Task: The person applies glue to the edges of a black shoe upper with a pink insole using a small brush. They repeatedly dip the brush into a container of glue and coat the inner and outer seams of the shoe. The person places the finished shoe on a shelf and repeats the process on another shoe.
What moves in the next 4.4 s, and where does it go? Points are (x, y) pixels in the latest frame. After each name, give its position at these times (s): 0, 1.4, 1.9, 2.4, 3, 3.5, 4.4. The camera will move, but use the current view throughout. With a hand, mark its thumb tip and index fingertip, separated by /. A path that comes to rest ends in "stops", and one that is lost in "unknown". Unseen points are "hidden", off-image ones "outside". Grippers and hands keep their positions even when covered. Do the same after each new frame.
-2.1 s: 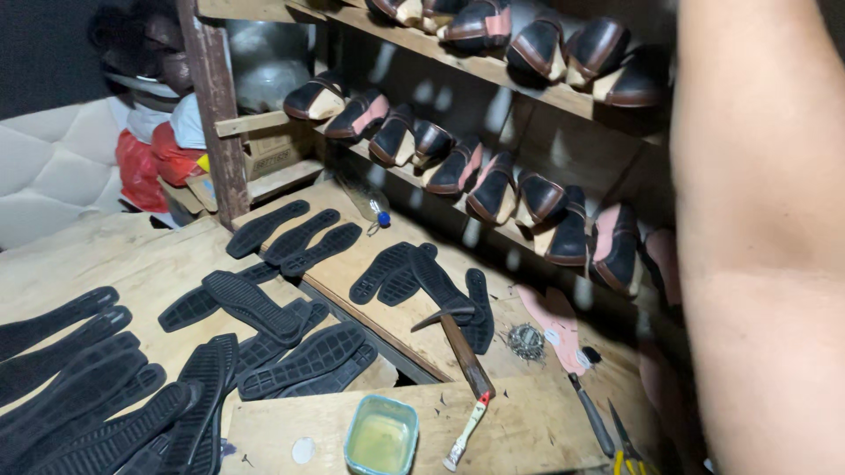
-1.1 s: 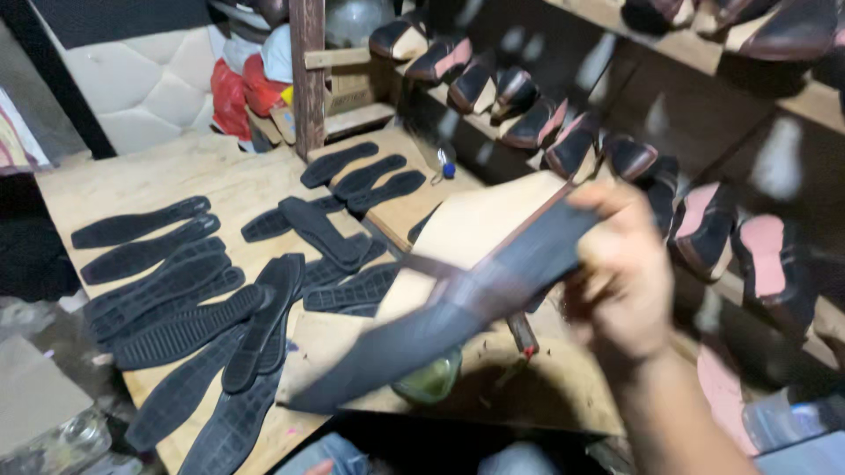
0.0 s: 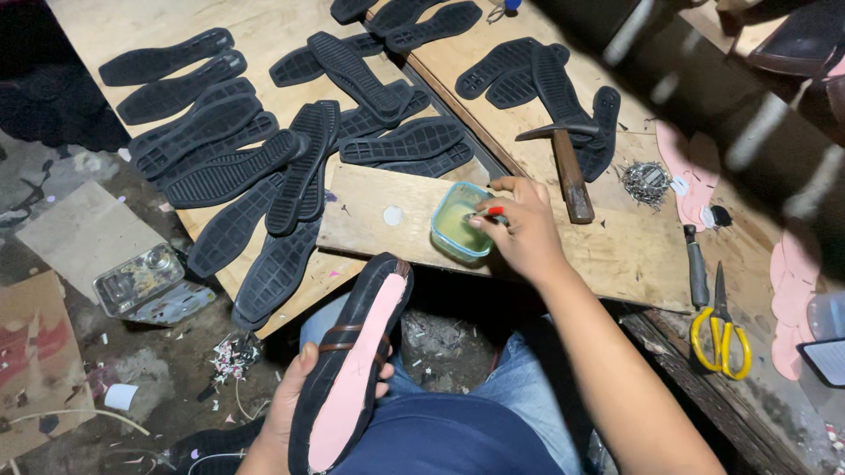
black shoe with brown strap and pink insole on a wooden last: (350, 363) (402, 322) (400, 326) stops
small glue brush with cream and red handle: (486, 214) (529, 310) (541, 292) (518, 321) (523, 323) (522, 318) (521, 314)
left hand: (305, 340)/(378, 337) (384, 333)/(390, 270) (393, 347)/(382, 271) (385, 338)/(376, 271) (389, 345)/(377, 275) (386, 340)/(379, 274) (391, 345)/(363, 272)
right hand: (475, 223)/(482, 211) (505, 305)/(511, 283) (519, 297)/(523, 276) (496, 327)/(494, 306) (503, 332)/(499, 313) (502, 329)/(498, 309) (496, 328)/(496, 307)

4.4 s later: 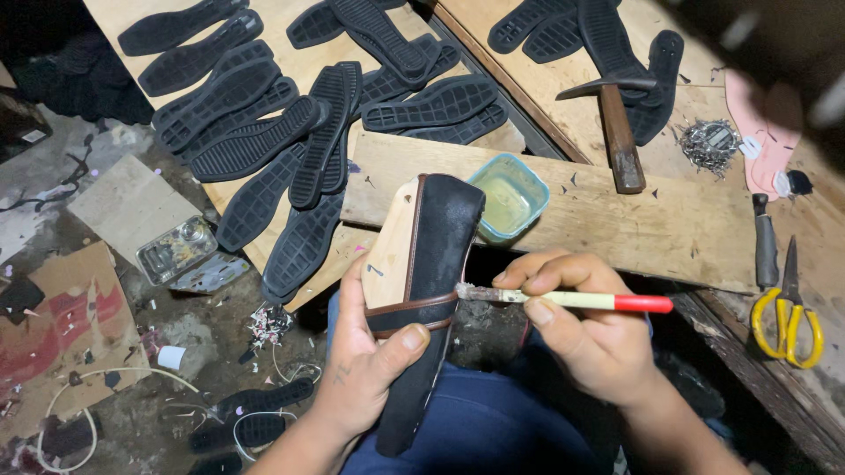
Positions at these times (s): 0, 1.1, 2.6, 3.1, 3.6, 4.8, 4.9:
black shoe with brown strap and pink insole on a wooden last: (422, 305) (419, 300) (423, 288) (412, 280) (428, 301) stops
small glue brush with cream and red handle: (565, 298) (538, 338) (563, 282) (557, 306) (564, 314) (566, 314) (568, 334)
left hand: (420, 328)/(390, 247) (408, 308)/(401, 254) (408, 317)/(411, 248) (427, 321)/(391, 249) (406, 320)/(420, 261) (405, 309)/(430, 271) (405, 308)/(427, 267)
right hand: (535, 310)/(535, 287) (501, 340)/(504, 317) (541, 291)/(545, 271) (525, 309)/(530, 289) (529, 314)/(538, 292) (534, 322)/(536, 296) (524, 329)/(534, 302)

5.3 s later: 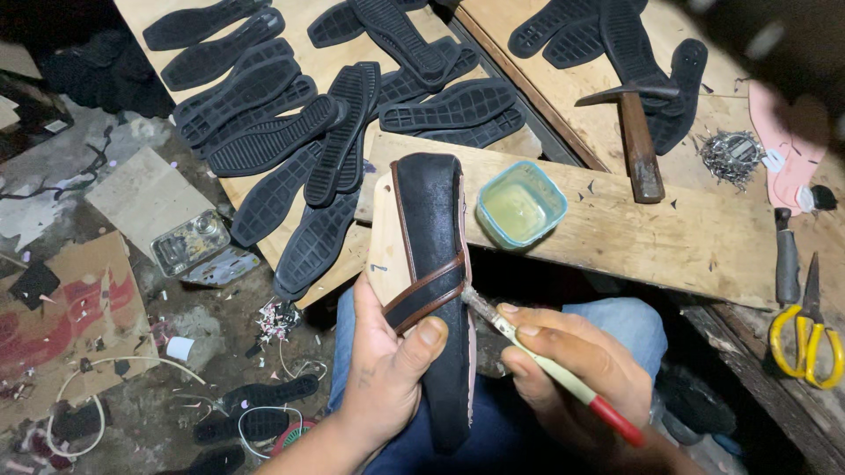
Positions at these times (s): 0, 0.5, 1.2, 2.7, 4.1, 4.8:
black shoe with brown strap and pink insole on a wooden last: (425, 288) (424, 291) (437, 301) (440, 295) (431, 293) (414, 303)
small glue brush with cream and red handle: (552, 367) (542, 402) (560, 366) (577, 358) (562, 380) (574, 201)
left hand: (434, 322)/(410, 254) (422, 313)/(408, 251) (423, 317)/(426, 262) (429, 321)/(420, 251) (427, 309)/(414, 259) (398, 307)/(402, 262)
right hand: (511, 356)/(537, 329) (512, 384)/(529, 364) (519, 356)/(541, 332) (536, 359)/(547, 334) (524, 379)/(538, 353) (557, 213)/(567, 198)

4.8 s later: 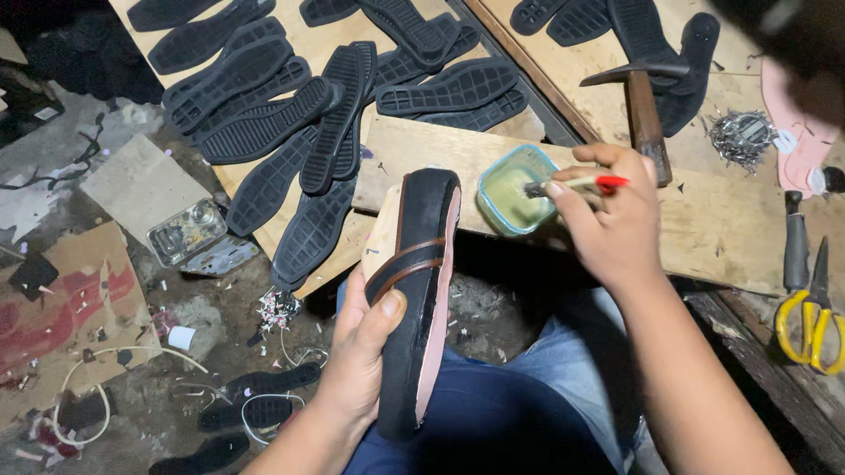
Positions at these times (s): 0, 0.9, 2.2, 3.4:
black shoe with brown strap and pink insole on a wooden last: (413, 290) (445, 261) (438, 261) (436, 270)
small glue brush with cream and red handle: (578, 183) (602, 255) (578, 332) (579, 332)
left hand: (396, 295)/(401, 249) (427, 295)/(420, 219) (431, 282)/(420, 223) (433, 282)/(414, 224)
right hand: (560, 197)/(571, 181) (590, 257)/(586, 242) (538, 336)/(545, 310) (536, 334)/(550, 304)

